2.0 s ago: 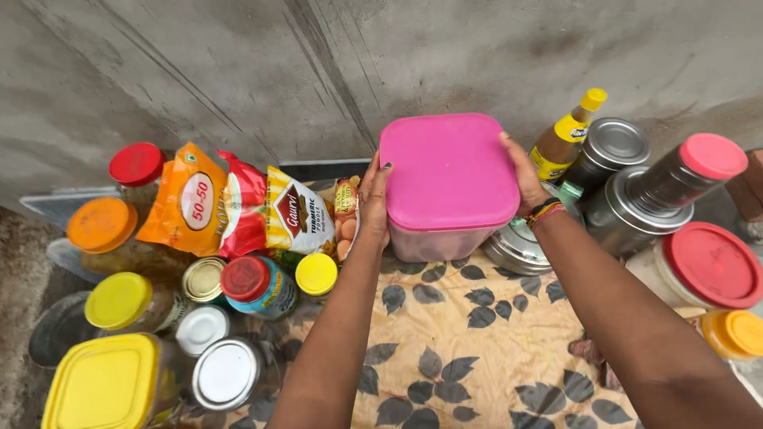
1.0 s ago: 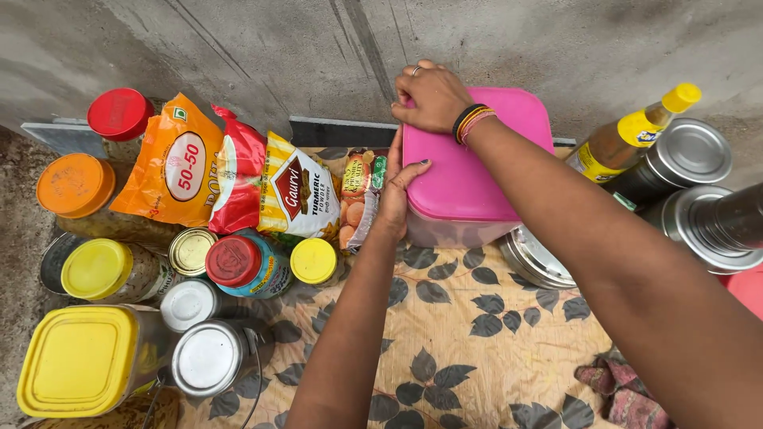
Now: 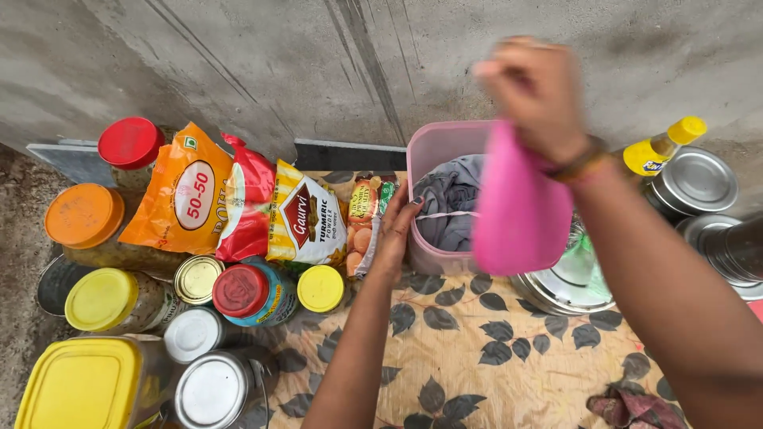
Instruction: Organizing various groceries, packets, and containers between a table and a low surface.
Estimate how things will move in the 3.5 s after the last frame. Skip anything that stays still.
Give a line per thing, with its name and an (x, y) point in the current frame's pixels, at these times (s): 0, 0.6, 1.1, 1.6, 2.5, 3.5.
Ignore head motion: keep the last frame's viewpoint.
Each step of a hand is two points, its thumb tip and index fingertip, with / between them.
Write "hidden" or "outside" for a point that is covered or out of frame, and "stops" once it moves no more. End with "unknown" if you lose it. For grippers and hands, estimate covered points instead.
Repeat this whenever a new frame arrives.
translucent pink plastic container: (459, 203) (475, 206) stops
pink square lid: (522, 203) (528, 355) (465, 341) stops
small green plastic bag: (581, 248) (581, 248) (581, 248) (581, 248) (580, 244) (455, 181)
left hand: (418, 204)/(409, 180) (457, 347)/(463, 351) (437, 350)/(423, 320) (498, 325)/(526, 318) (463, 246)/(491, 254) (457, 224)/(454, 212)
right hand: (479, 68)/(506, 86) (604, 361)/(596, 355) (536, 387)/(555, 364) (716, 398)/(672, 351) (572, 242)/(587, 222) (472, 220)/(452, 179)

